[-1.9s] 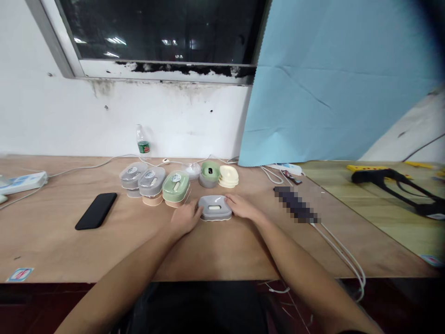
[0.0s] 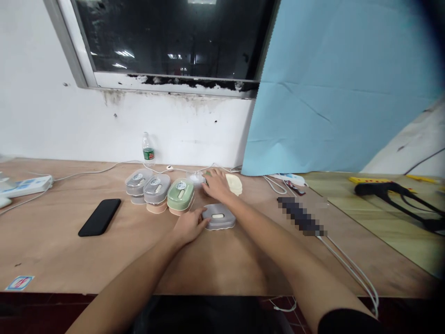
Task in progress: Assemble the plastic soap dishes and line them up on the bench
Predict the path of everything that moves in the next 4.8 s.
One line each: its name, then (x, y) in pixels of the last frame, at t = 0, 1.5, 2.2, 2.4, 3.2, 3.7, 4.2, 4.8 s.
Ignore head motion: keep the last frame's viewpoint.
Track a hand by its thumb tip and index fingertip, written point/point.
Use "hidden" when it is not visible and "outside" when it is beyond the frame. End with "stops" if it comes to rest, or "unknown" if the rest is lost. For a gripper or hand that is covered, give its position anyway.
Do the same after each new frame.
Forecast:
grey soap dish with cream base: (219, 217) (220, 218) (218, 218) (216, 215) (214, 214) (204, 208) (205, 206) (202, 204)
clear lid with sticker: (197, 179) (221, 211) (218, 212) (217, 210) (214, 209) (204, 202) (204, 200) (201, 199)
cream soap dish base: (234, 184) (234, 184) (234, 184) (234, 184) (234, 184) (234, 184) (233, 184) (230, 223)
left hand: (209, 219)/(207, 211) (217, 224)/(208, 204) (213, 227)/(209, 208) (213, 229)/(210, 207) (207, 224)/(205, 203) (207, 221)/(209, 212) (207, 218)/(207, 208) (205, 217)/(206, 207)
right hand: (203, 184)/(203, 176) (234, 206)/(231, 203) (232, 217)/(228, 208) (228, 211)/(226, 205) (223, 215)/(222, 201) (222, 211)/(215, 201) (236, 192)/(235, 187) (227, 215)/(222, 215)

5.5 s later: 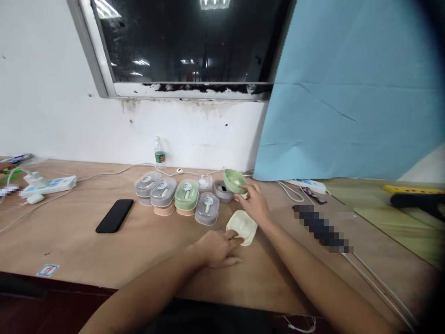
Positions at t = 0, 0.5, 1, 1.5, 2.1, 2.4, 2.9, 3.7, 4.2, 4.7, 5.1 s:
cream soap dish base: (242, 226) (232, 236) (237, 246) (232, 248) (229, 250) (226, 251) (230, 251) (231, 249) (235, 253) (235, 249) hidden
green slotted soap dish tray: (235, 181) (233, 217) (232, 228) (227, 234) (227, 236) (227, 236) (229, 237) (228, 236) (233, 238) (232, 236) (233, 231)
clear lid with sticker: (204, 182) (204, 182) (204, 182) (204, 182) (202, 183) (216, 180) (230, 218) (227, 228) (232, 232) (232, 228) (233, 224)
left hand: (240, 261)/(243, 240) (232, 249)/(218, 209) (233, 256)/(221, 223) (224, 258)/(218, 224) (220, 255)/(220, 225) (213, 224)/(209, 207) (221, 242)/(210, 229) (220, 247)/(217, 221) (222, 251)/(220, 220) (222, 253)/(219, 219) (224, 248)/(221, 217)
right hand: (238, 195)/(240, 188) (244, 208)/(242, 215) (237, 213)/(237, 218) (235, 219)/(238, 223) (203, 182)/(200, 179) (227, 178)/(228, 175) (242, 207)/(234, 208) (236, 221)/(235, 226) (242, 235)/(234, 221) (242, 226)/(235, 217) (245, 221)/(239, 209)

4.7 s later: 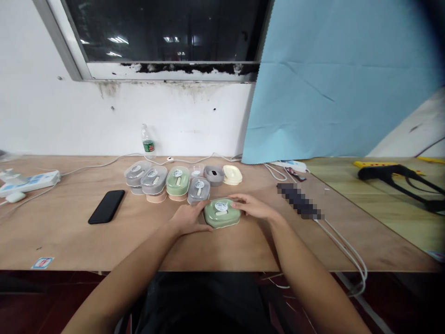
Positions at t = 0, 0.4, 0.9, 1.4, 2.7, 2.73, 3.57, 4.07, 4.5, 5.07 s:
green slotted soap dish tray: (222, 214) (223, 210) (204, 190) (200, 189) stops
clear lid with sticker: (222, 208) (223, 204) (205, 184) (199, 183) stops
cream soap dish base: (232, 174) (232, 174) (232, 174) (232, 174) (230, 212) (230, 213) (222, 213) (219, 213) (220, 212) (224, 217)
grey slotted soap dish tray: (213, 173) (213, 173) (213, 173) (213, 173) (213, 173) (213, 173) (220, 179) (223, 182) (223, 179) (237, 188)
left hand: (214, 230)/(210, 201) (215, 226)/(212, 198) (204, 204)/(195, 183) (201, 201)/(198, 186) (218, 228)/(220, 210) (218, 231)/(221, 212) (218, 230)/(218, 210) (216, 228)/(216, 210) (213, 226)/(214, 213) (216, 222)/(213, 204)
right hand: (231, 204)/(225, 198) (233, 200)/(228, 191) (218, 177)/(216, 177) (212, 180)/(210, 175) (228, 207)/(225, 207) (231, 201)/(227, 202) unknown

